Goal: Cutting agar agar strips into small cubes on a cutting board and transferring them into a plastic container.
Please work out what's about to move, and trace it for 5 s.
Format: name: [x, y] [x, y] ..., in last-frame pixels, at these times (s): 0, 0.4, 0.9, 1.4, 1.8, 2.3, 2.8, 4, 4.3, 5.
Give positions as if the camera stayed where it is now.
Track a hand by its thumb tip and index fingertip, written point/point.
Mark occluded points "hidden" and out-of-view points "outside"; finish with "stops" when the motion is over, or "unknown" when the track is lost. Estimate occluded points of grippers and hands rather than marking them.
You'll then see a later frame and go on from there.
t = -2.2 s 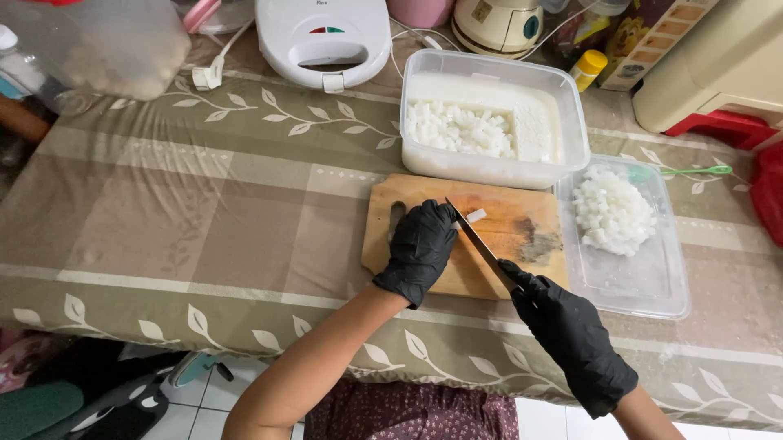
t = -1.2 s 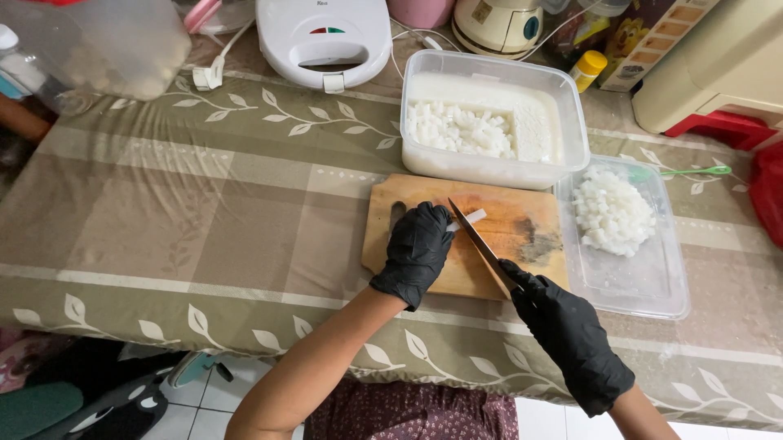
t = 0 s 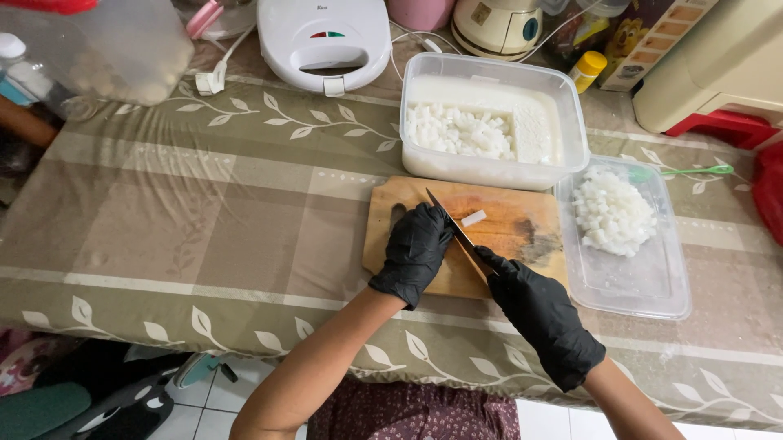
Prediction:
kitchen knife with metal handle: [470, 247] [485, 255] [446, 216] [369, 197] [332, 176] [352, 176] [353, 189] stops
left hand: [451, 225]/[441, 213] [457, 226]/[444, 219] [416, 255]/[426, 244] [374, 266]/[372, 266] [332, 236]/[333, 232] [350, 229]/[342, 220] [342, 238]/[333, 226] [452, 226]/[442, 201] [452, 219]/[437, 198] [459, 232]/[449, 212]
right hand: [497, 279]/[484, 248] [509, 284]/[503, 255] [446, 232]/[449, 205] [435, 221]/[421, 190] [504, 219]/[489, 188] [497, 224]/[489, 184] [495, 228]/[489, 187] [486, 226]/[473, 193] stops

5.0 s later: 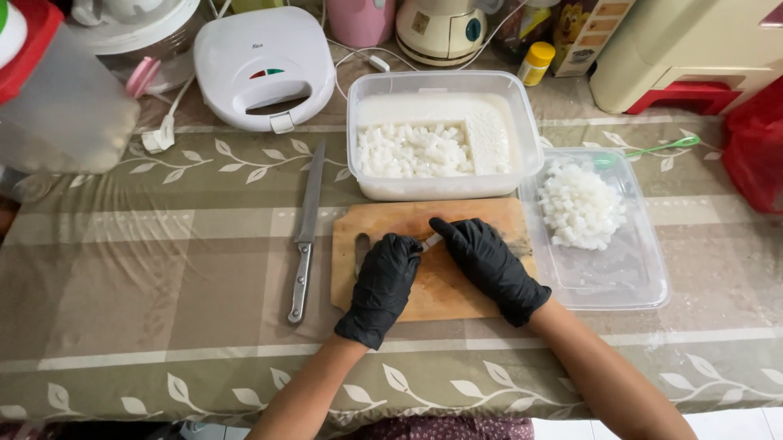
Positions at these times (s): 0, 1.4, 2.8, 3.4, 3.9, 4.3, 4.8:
left hand: [424, 255]/[410, 236] [539, 222]/[543, 203] [428, 239]/[423, 228] [414, 250]/[413, 229] [403, 250]/[414, 226] [515, 246]/[531, 231] [574, 214]/[572, 194]
right hand: [451, 249]/[434, 221] [587, 195]/[586, 171] [542, 216]/[543, 197] [585, 209]/[582, 199] [600, 203]/[592, 190] [602, 199]/[595, 188] [597, 197]/[598, 179]

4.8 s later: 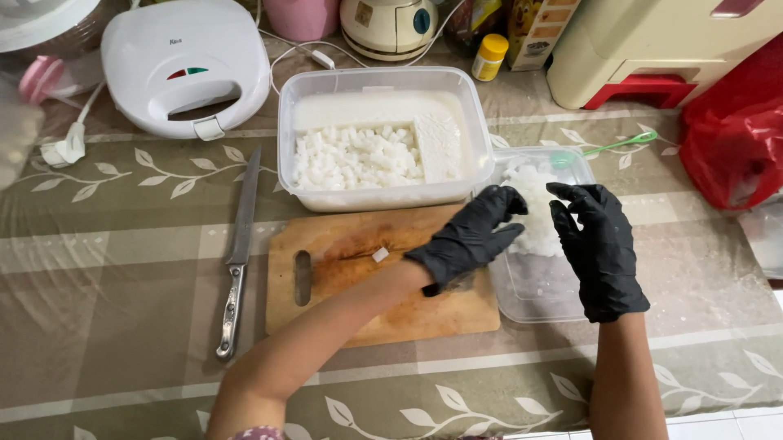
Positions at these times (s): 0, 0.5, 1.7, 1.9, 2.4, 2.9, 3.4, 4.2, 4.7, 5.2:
clear plastic container lid: [544, 236] [544, 236] [544, 236] [544, 236] [544, 236] [558, 241] [581, 265] [606, 283] [618, 282] [642, 299]
pile of white agar cubes: [535, 210] [535, 210] [535, 210] [535, 210] [535, 210] [556, 218] [573, 239] [601, 261] [614, 261] [626, 288]
left hand: [527, 226]/[525, 203] [370, 268]/[361, 241] [506, 229]/[499, 202] [539, 220]/[533, 197] [538, 192]/[547, 189] [589, 151]/[589, 149] [598, 160]/[594, 160] [600, 184]/[589, 186] [593, 197]/[577, 202] [555, 208]/[539, 217]
right hand: [552, 206]/[552, 186] [405, 259]/[387, 234] [542, 216]/[549, 204] [544, 214]/[552, 205] [550, 288]/[557, 264] [584, 320]/[585, 307] [642, 338]/[643, 330] [743, 387]/[716, 355] outside [731, 357]/[768, 323]

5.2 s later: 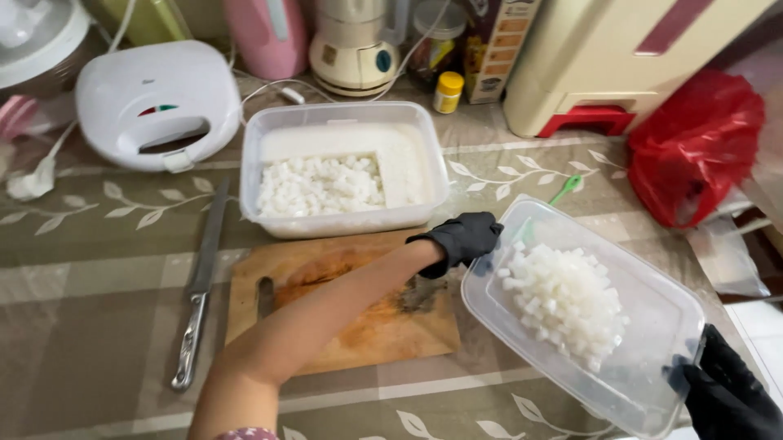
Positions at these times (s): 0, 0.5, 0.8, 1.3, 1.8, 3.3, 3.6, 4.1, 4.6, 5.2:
clear plastic container lid: [584, 313] [406, 323] [362, 308] [368, 285] [370, 288] stops
pile of white agar cubes: [564, 302] [383, 324] [335, 311] [341, 287] [345, 289] [352, 295] [352, 295] [352, 295] [352, 295] [354, 288]
left hand: [500, 228]/[489, 237] [272, 288]/[288, 282] [256, 293]/[248, 314] [267, 272]/[261, 282] [266, 276]/[261, 283] [276, 241]/[253, 199] [267, 238]/[243, 194] [275, 271]/[246, 217] [332, 341]/[304, 251] [327, 330]/[330, 246]
right hand: [664, 366]/[696, 331] [508, 314]/[505, 275] [443, 281]/[440, 250] [434, 252]/[441, 227] [433, 249]/[444, 224] [456, 202]/[439, 185] [450, 201]/[433, 188] [403, 251]/[393, 190] [381, 323]/[359, 256] [380, 279]/[353, 235]

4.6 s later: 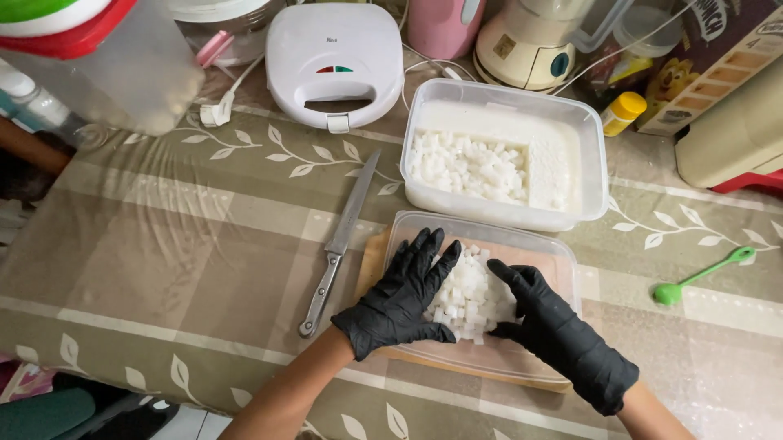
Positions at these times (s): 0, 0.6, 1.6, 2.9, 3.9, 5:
left hand: [456, 340]/[456, 248] [448, 326]/[468, 245] [477, 269]/[477, 260] [460, 221]/[475, 197] [456, 267]/[465, 244] [486, 232]/[493, 219]
right hand: [496, 334]/[493, 264] [513, 294]/[498, 243] [477, 276]/[478, 264] [512, 204]/[511, 197] [477, 268]/[465, 254] [488, 230]/[490, 218]

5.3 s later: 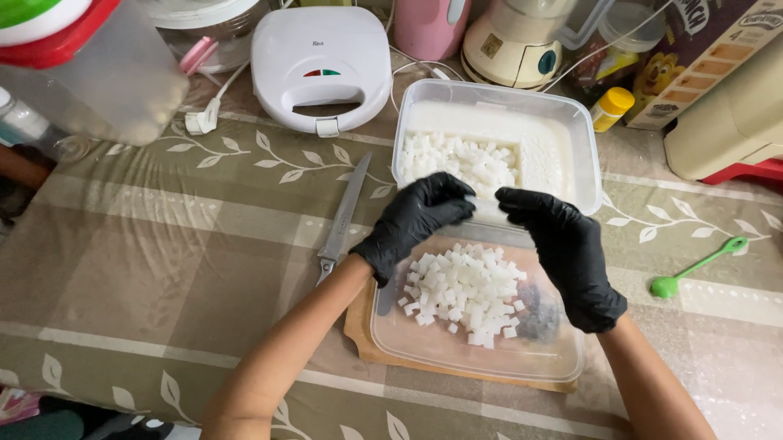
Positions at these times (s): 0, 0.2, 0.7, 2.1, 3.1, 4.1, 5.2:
pile of white agar cubes: [464, 293] [464, 293] [464, 293] [464, 293] [464, 293] [478, 286] [470, 300]
left hand: [471, 209]/[473, 190] [448, 181]/[444, 164] [438, 172]/[435, 157] [471, 262]/[469, 242] [438, 175]/[434, 169] [440, 262]/[434, 266] [454, 273]/[466, 228]
right hand: [512, 208]/[505, 187] [526, 190]/[522, 170] [516, 193]/[519, 186] [476, 277]/[473, 263] [518, 195]/[520, 180] [474, 333]/[488, 290] [492, 275]/[483, 267]

